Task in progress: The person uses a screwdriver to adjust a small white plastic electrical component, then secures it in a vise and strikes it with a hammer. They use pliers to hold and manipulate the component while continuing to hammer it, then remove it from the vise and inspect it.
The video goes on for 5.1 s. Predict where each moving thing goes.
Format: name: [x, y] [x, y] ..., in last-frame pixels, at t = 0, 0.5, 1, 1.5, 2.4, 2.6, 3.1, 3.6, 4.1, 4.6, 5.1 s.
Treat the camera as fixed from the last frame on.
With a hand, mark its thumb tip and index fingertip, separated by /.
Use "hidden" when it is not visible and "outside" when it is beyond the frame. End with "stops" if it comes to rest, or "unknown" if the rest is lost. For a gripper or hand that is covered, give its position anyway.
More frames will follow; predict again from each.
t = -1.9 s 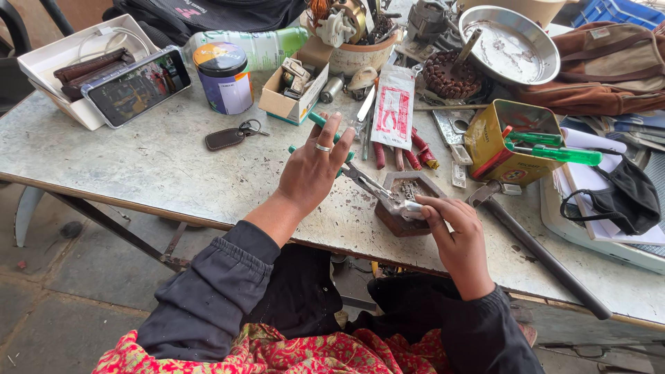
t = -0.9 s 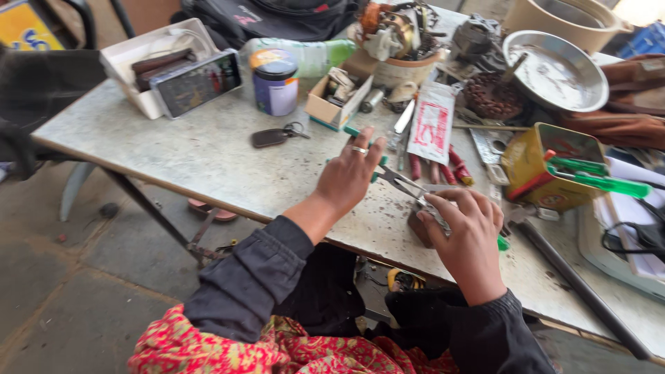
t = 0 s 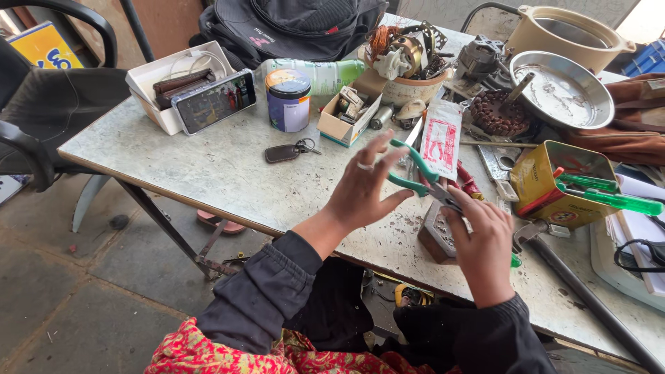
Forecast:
green-handled long-nose pliers: [425, 182] [420, 192] [416, 190] [415, 186] [410, 186] [412, 188] [415, 190] [413, 188] [415, 194] [413, 202] [418, 201]
small white plastic electrical component: [448, 215] [450, 212] [451, 213] [469, 226] [462, 219] [457, 222] [463, 230] [467, 225] [465, 227] [446, 226] [447, 223]
left hand: [411, 194]/[403, 151] [396, 170]/[396, 173] [392, 162]/[390, 164] [385, 160]/[384, 159] [383, 156]/[379, 160] [384, 158]/[380, 161] [389, 161]/[385, 153] [383, 158]/[381, 151] [391, 164]/[389, 162] [390, 169]/[389, 170] [405, 218]/[399, 158]
right hand: [446, 211]/[453, 188] [446, 219]/[448, 197] [458, 221]/[456, 201] [474, 224]/[476, 222] [473, 228]/[475, 218] [470, 227]/[469, 218] [473, 229]/[472, 220] [481, 225]/[478, 219] [479, 225]/[475, 221] [443, 233]/[446, 212] [448, 225]/[450, 212]

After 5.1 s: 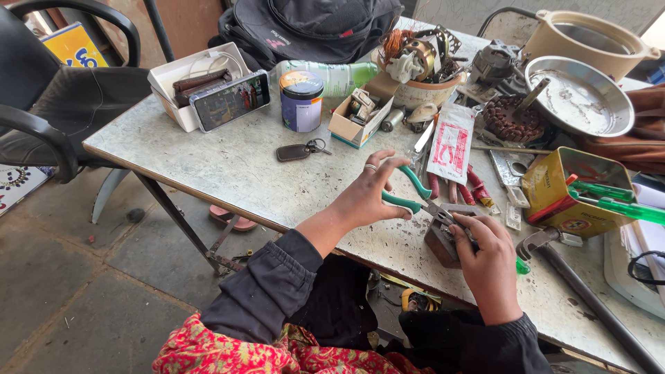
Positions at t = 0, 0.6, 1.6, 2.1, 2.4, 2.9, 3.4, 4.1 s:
small white plastic electrical component: [453, 225] [450, 226] [473, 233] [474, 233] [464, 229] [465, 232] [467, 226] [462, 228]
claw hammer with dark handle: [584, 293] [584, 293] [593, 292] outside [579, 299] outside outside [599, 275]
left hand: [411, 219]/[406, 160] [400, 193]/[409, 170] [399, 186]/[427, 182] [395, 190]/[425, 183] [398, 187]/[421, 182] stops
right hand: [454, 227]/[456, 214] [452, 229]/[456, 217] [589, 295]/[597, 275] [592, 300]/[599, 288] [572, 313]/[580, 281] outside/[618, 306] [618, 316]/[610, 301] outside/[646, 286]

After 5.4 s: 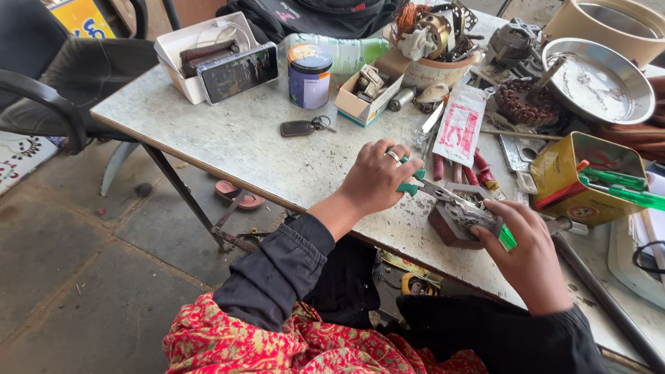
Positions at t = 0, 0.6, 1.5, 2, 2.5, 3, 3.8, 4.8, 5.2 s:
green-handled long-nose pliers: [420, 184] [422, 183] [426, 185] [423, 186] [424, 190] [424, 191] [422, 184] [412, 194] [427, 213]
small white plastic electrical component: [473, 215] [472, 211] [476, 212] [478, 215] [478, 212] [480, 220] hidden [480, 214] [489, 217]
claw hammer with dark handle: [595, 286] [595, 286] [595, 286] [595, 286] [595, 286] [608, 306] [605, 295] stops
left hand: [409, 181]/[420, 164] [400, 175]/[421, 161] [402, 173]/[437, 159] [415, 184]/[427, 166] [409, 186]/[420, 169] [403, 177]/[423, 172] [412, 182]/[403, 117] [401, 188]/[403, 189] [409, 229]/[413, 209]
right hand: [477, 233]/[489, 206] [474, 219]/[476, 194] [479, 220]/[480, 199] [477, 222]/[479, 202] [524, 245]/[543, 226] [556, 275]/[571, 255] [448, 204]/[449, 193] [472, 230]/[492, 198] [572, 279]/[599, 258]

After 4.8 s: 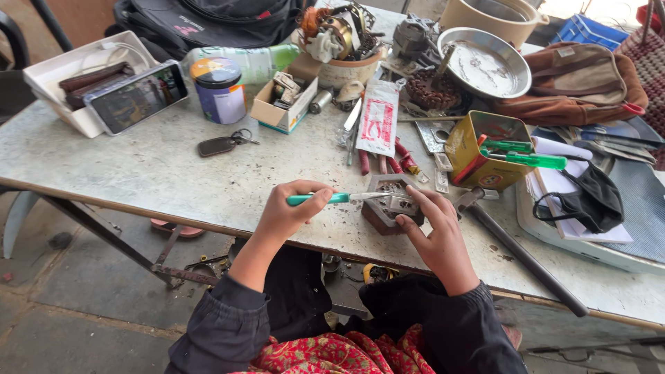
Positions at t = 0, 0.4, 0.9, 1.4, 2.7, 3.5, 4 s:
green-handled long-nose pliers: [339, 197] [353, 213] [354, 217] [352, 219] [351, 215] stops
claw hammer with dark handle: [516, 249] [517, 248] [509, 251] [489, 239] [608, 234] [526, 267] [637, 311]
left hand: [326, 194]/[331, 194] [339, 232]/[340, 213] [340, 239]/[341, 219] [340, 238]/[341, 220] [336, 235]/[336, 219] [340, 231]/[337, 220] [340, 231]/[339, 220]
right hand: [399, 220]/[410, 187] [491, 244]/[508, 221] [494, 260]/[515, 228] [481, 257]/[493, 218] [481, 261]/[487, 232] [477, 333]/[483, 294] [493, 315]/[505, 288]

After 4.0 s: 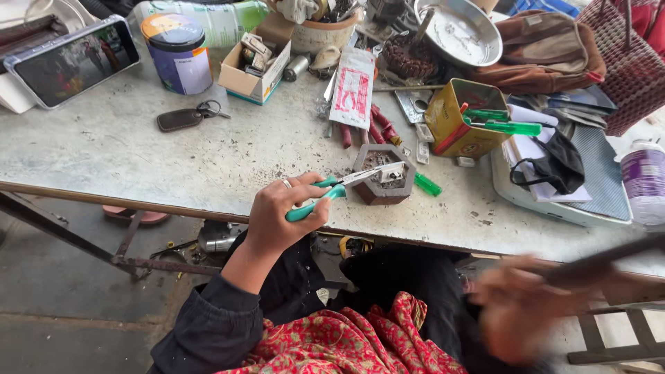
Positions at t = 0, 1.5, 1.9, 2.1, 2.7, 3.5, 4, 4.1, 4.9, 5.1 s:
green-handled long-nose pliers: [340, 185] [343, 180] [351, 180] [353, 178] [349, 180] [346, 180] [352, 183] [344, 185] [325, 208] [325, 208]
claw hammer with dark handle: [597, 262] [444, 221] [444, 222] [510, 212] [495, 235] [605, 226] [492, 213] [479, 215] [475, 211] [475, 211]
smartphone in clear case: [75, 61] [75, 61] [75, 61] [75, 61] [75, 61] [75, 61] [75, 61] [75, 61] [75, 61] [95, 79]
left hand: [325, 203]/[323, 192] [321, 199]/[318, 193] [320, 196]/[315, 190] [320, 198]/[315, 192] [320, 199]/[314, 192] [321, 199]/[314, 195] [323, 194]/[318, 194] [319, 188]/[317, 188] [177, 120]/[145, 91] [115, 120]/[77, 86]
right hand: [471, 276]/[482, 250] [442, 274]/[449, 232] [445, 277]/[454, 232] [496, 278]/[516, 237] [494, 259]/[474, 251] [537, 268]/[584, 235] [492, 250]/[503, 217] [487, 247]/[496, 219] [421, 196]/[425, 174] [417, 200]/[420, 178]

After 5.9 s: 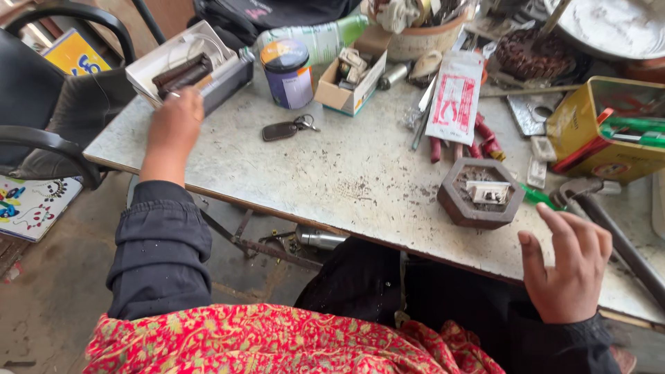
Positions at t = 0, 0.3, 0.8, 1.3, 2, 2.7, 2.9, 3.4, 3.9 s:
smartphone in clear case: [220, 87] [212, 82] [204, 92] [204, 94] [203, 97] [209, 88] stops
left hand: [198, 96]/[194, 97] [178, 78]/[175, 79] [169, 102]/[169, 103] [184, 124]/[190, 132] [188, 122]/[194, 132] [196, 121]/[201, 122] [196, 122]/[201, 122] [196, 121]/[196, 122] [201, 119]/[201, 127]
right hand: [522, 233]/[542, 215] [521, 234]/[540, 219] [524, 228]/[542, 215] [540, 232]/[556, 218] [530, 230]/[543, 212] [522, 230]/[538, 213] [522, 229]/[537, 212] [531, 230]/[543, 215] [539, 234]/[541, 227]

